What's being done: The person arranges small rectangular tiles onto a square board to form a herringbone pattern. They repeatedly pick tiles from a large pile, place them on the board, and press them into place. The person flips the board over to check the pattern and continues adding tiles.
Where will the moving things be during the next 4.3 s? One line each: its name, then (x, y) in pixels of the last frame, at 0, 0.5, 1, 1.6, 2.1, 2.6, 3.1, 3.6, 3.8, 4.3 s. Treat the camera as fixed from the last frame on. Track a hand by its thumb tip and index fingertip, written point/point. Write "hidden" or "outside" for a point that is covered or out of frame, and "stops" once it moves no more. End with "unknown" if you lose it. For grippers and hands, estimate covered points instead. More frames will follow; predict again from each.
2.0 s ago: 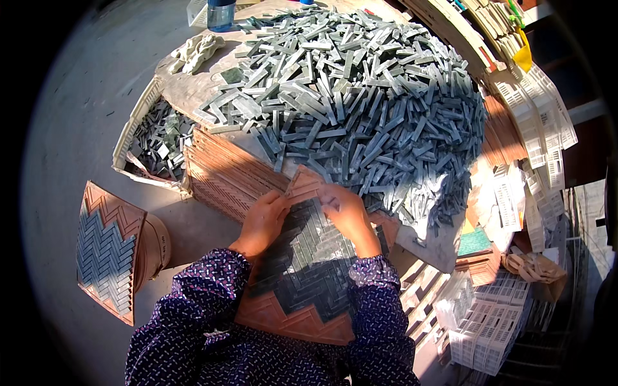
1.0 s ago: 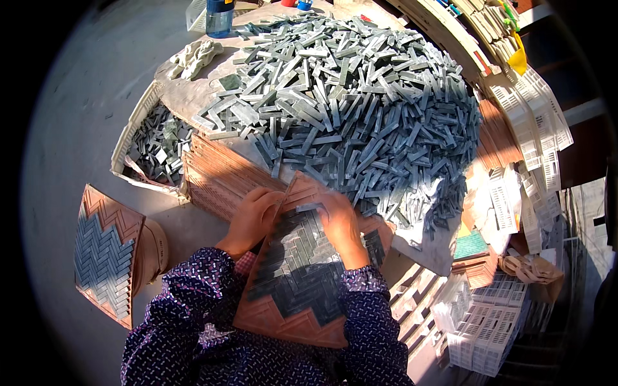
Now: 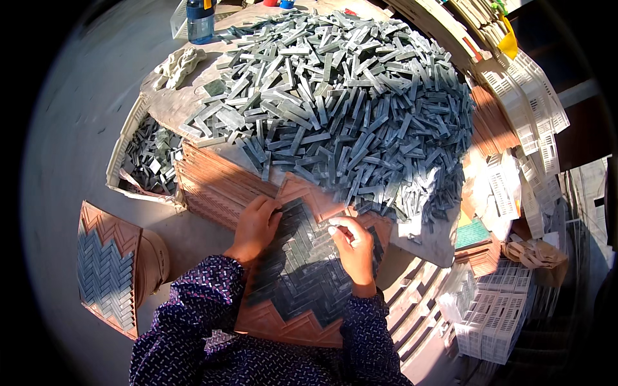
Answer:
terracotta herringbone mold board: (307, 268) (318, 269) (318, 271) (313, 265) (311, 277) (311, 276) (315, 277) stops
left hand: (279, 216)/(280, 205) (277, 209)/(278, 199) (293, 233)/(295, 198) (264, 236)/(261, 217) (254, 237)/(249, 216) (301, 260)/(300, 224) (301, 261)/(300, 226) (294, 245)/(293, 208) stops
right hand: (331, 229)/(332, 221) (363, 285)/(364, 280) (371, 281)/(379, 271) (352, 286)/(368, 276) (360, 293)/(373, 283) (338, 196)/(347, 177) (389, 169)/(411, 159) (382, 258)/(391, 247) (367, 268)/(376, 258) (371, 272)/(383, 261)

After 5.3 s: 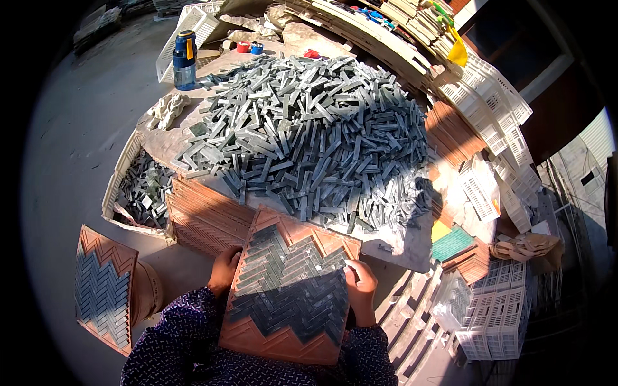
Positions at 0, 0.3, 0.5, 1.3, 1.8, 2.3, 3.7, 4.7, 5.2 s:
small gray rectangular tile: hidden (331, 221) (332, 224) (316, 240) (318, 243) hidden hidden hidden hidden
left hand: (238, 253)/(243, 251) (235, 254)/(241, 252) (233, 254)/(239, 253) (232, 252)/(236, 249) (231, 253)/(235, 251) (229, 253)/(233, 251) (227, 251)/(231, 250) (210, 240)/(216, 222) (208, 248)/(216, 233)
right hand: (348, 268)/(349, 261) (332, 227)/(328, 222) (334, 226)/(338, 214) (320, 247)/(322, 240) (322, 243)/(321, 232) (317, 242)/(312, 229) (351, 260)/(352, 257) (356, 309)/(355, 309) (355, 311)/(354, 311)

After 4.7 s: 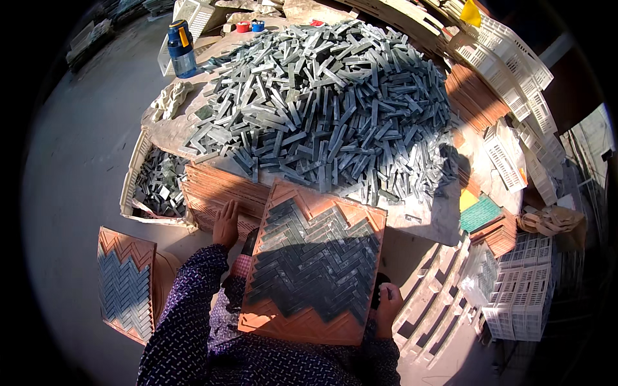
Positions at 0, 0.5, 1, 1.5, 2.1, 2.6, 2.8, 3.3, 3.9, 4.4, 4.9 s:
terracotta herringbone mold board: (220, 218) (217, 218) (216, 212) (218, 215) (196, 236) (146, 232) (242, 260) (312, 286) (353, 263) (470, 274) (405, 270)
left hand: (231, 222)/(237, 202) (230, 230)/(237, 214) (215, 221)/(209, 215) (217, 222)/(205, 219) (174, 234)/(178, 238) (76, 275)/(83, 264) (148, 254)/(154, 255) (251, 251)/(258, 253) (293, 291)/(305, 248) outside (331, 333)/(375, 306)
right hand: (383, 286)/(382, 286) (383, 288)/(382, 288) (381, 288)/(380, 287) (381, 289)/(381, 288) (381, 284)/(381, 283) (342, 286)/(338, 262) (326, 296)/(337, 260) (370, 323)/(375, 302) (393, 304)/(397, 283) (404, 290)/(394, 275) (416, 306)/(410, 291)

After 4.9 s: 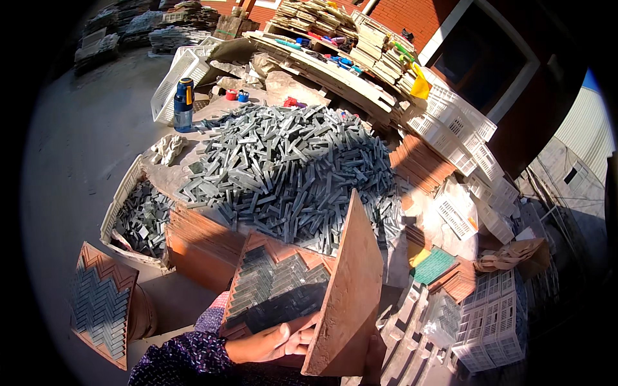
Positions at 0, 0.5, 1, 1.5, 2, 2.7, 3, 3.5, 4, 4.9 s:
terracotta herringbone mold board: (350, 294) (380, 287) (406, 274) (401, 278) (312, 307) (282, 307) (279, 307) (275, 309) (269, 312) (268, 305)
left hand: (292, 324)/(326, 316) (334, 382)/(364, 333) (391, 361)/(425, 329) (405, 382)/(435, 346) (268, 332)/(272, 317) (227, 328)/(227, 330) (217, 323)/(206, 320) (227, 293)/(232, 281) (227, 274)/(232, 269) (221, 274)/(224, 263)
right hand: (370, 335)/(364, 325) (352, 335)/(347, 322) (349, 330)/(343, 318) (357, 333)/(351, 322) (361, 344)/(362, 330) (329, 335)/(335, 321) (322, 339)/(331, 324) (320, 327)/(325, 314) (310, 329)/(313, 319) (310, 328)/(319, 317)

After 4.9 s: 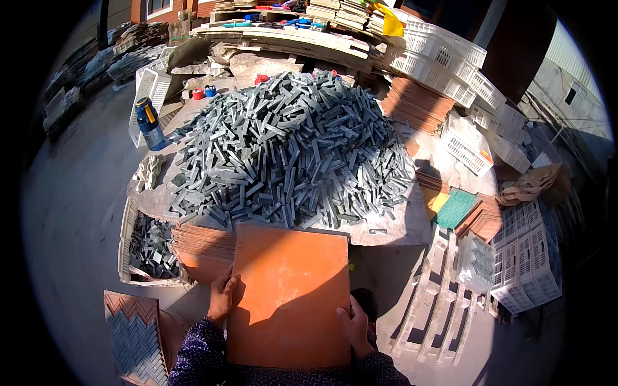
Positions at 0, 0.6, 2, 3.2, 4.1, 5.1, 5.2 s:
terracotta herringbone mold board: hidden hidden hidden (297, 301) (296, 289) (309, 158) (311, 153)
left hand: (235, 278)/(236, 265) (247, 237)/(248, 226) (247, 277)/(252, 278) (240, 297)/(253, 286) (244, 333)/(232, 303) (248, 196)/(246, 182) (253, 199)/(253, 189)
right hand: (339, 310)/(346, 295) (340, 246)/(340, 234) (336, 295)/(332, 292) (348, 293)/(343, 287) (350, 327)/(353, 312) (345, 213)/(361, 201) (346, 221)/(359, 207)

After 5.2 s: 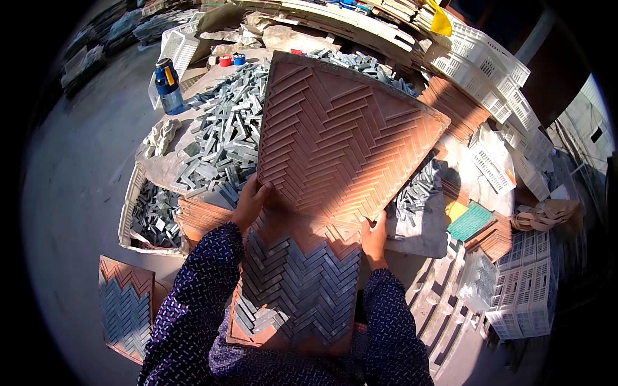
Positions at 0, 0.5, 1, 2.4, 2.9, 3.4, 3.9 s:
terracotta herringbone mold board: (340, 140) (341, 101) (346, 83) (352, 90) stops
left hand: (270, 180)/(271, 168) (294, 115)/(296, 117) (308, 107)/(312, 102) (249, 339)/(247, 307) (250, 334)/(252, 302) (255, 332)/(250, 295) (260, 325)/(254, 287)
right hand: (364, 218)/(379, 206) (390, 163)/(403, 147) (348, 282)/(348, 274) (352, 326)/(352, 321) (356, 329)/(356, 325) (279, 339)/(281, 310) (269, 345)/(271, 308)

